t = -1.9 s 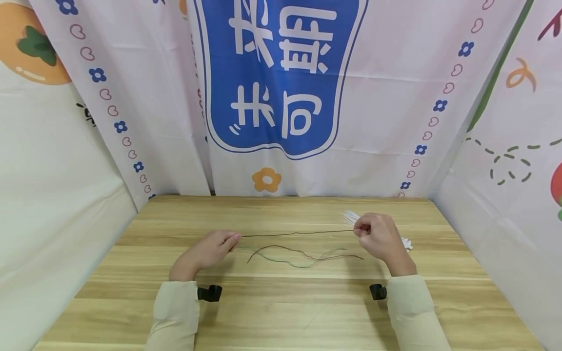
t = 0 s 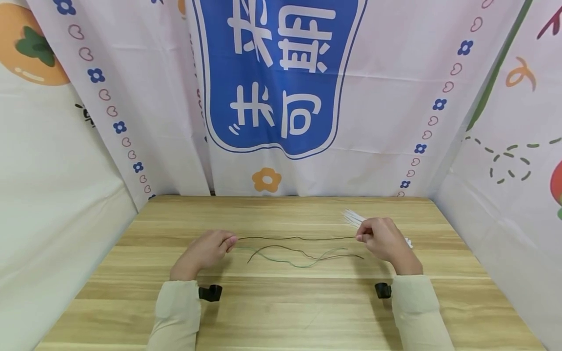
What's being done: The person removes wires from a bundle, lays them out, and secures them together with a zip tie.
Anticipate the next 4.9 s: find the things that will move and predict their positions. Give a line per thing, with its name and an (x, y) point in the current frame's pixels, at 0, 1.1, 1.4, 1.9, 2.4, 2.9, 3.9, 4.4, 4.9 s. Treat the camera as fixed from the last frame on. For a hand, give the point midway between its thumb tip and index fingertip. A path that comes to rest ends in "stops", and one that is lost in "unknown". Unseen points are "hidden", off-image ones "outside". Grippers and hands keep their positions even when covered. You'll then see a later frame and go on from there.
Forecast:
black wire: (297, 238) (299, 244) (300, 246) (300, 247) (308, 237) (301, 252) (305, 258) stops
left hand: (224, 244) (228, 250) (231, 250) (233, 252) (229, 253) (232, 253) (243, 255) (249, 257) (254, 257)
right hand: (350, 238) (351, 247) (352, 248) (351, 249) (348, 253) (344, 254) (339, 248) (329, 248) (317, 247)

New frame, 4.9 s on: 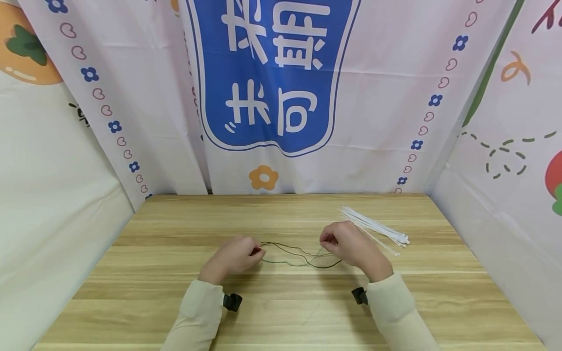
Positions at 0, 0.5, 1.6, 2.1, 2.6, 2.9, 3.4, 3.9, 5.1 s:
red wire: (302, 251) (302, 251) hidden hidden hidden hidden hidden (294, 242) (296, 245)
left hand: (251, 256) (254, 256) (275, 264) (275, 264) (275, 263) (276, 263) (276, 262) (263, 254) (260, 256)
right hand: (314, 244) (301, 247) (271, 264) (270, 264) (270, 262) (269, 262) (276, 264) (302, 245) (310, 246)

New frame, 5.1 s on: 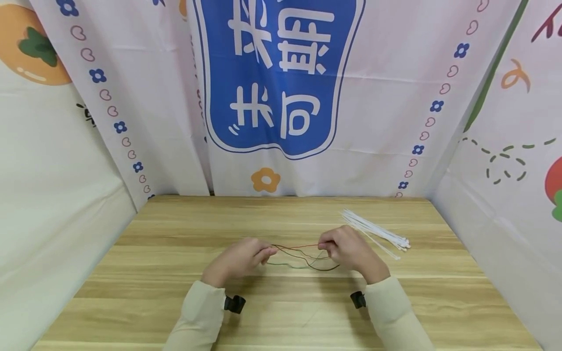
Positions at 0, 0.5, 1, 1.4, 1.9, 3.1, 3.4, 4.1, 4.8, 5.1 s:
left hand: (262, 257) (246, 249) (234, 248) (241, 249) (247, 251) (243, 240) (242, 236) (242, 243) (249, 248) (249, 249)
right hand: (311, 248) (328, 241) (337, 241) (336, 238) (329, 237) (324, 243) (325, 251) (326, 249) (332, 256) (330, 254)

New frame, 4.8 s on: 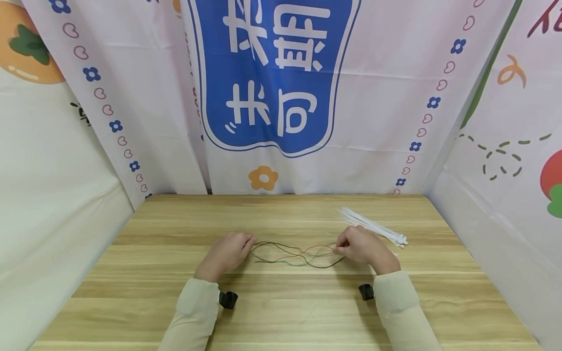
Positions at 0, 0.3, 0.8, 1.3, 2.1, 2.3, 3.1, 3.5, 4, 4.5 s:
left hand: (247, 247) (247, 247) (250, 250) (256, 253) (262, 255) (265, 256) (277, 261) (274, 262) (274, 262) (271, 256)
right hand: (330, 253) (328, 251) (324, 244) (318, 242) (301, 247) (294, 251) (275, 261) (271, 261) (273, 261) (292, 250)

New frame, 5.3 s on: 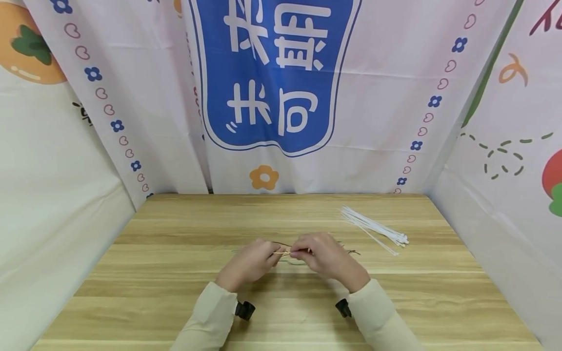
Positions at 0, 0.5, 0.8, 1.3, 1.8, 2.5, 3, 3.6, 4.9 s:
yellow wire: (286, 253) (297, 246) (299, 243) (301, 241) stops
right hand: (283, 255) (304, 244) (309, 240) (314, 236) (309, 239) (314, 237) (319, 235) (323, 235) (327, 234)

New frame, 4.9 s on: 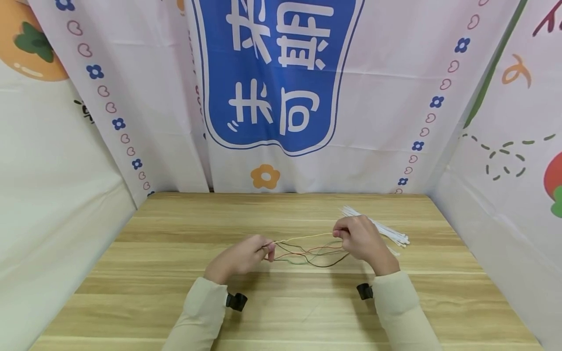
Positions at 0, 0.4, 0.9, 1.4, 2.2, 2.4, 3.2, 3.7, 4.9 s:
yellow wire: (302, 237) (304, 236) (304, 229) (303, 228) (302, 229) (301, 229) (297, 246) (296, 249) (299, 254)
left hand: (265, 253) (262, 253) (252, 244) (246, 242) (257, 243) (262, 244) (249, 243) (248, 245) (255, 252)
right hand: (327, 233) (331, 231) (339, 229) (344, 229) (331, 237) (329, 238) (324, 248) stops

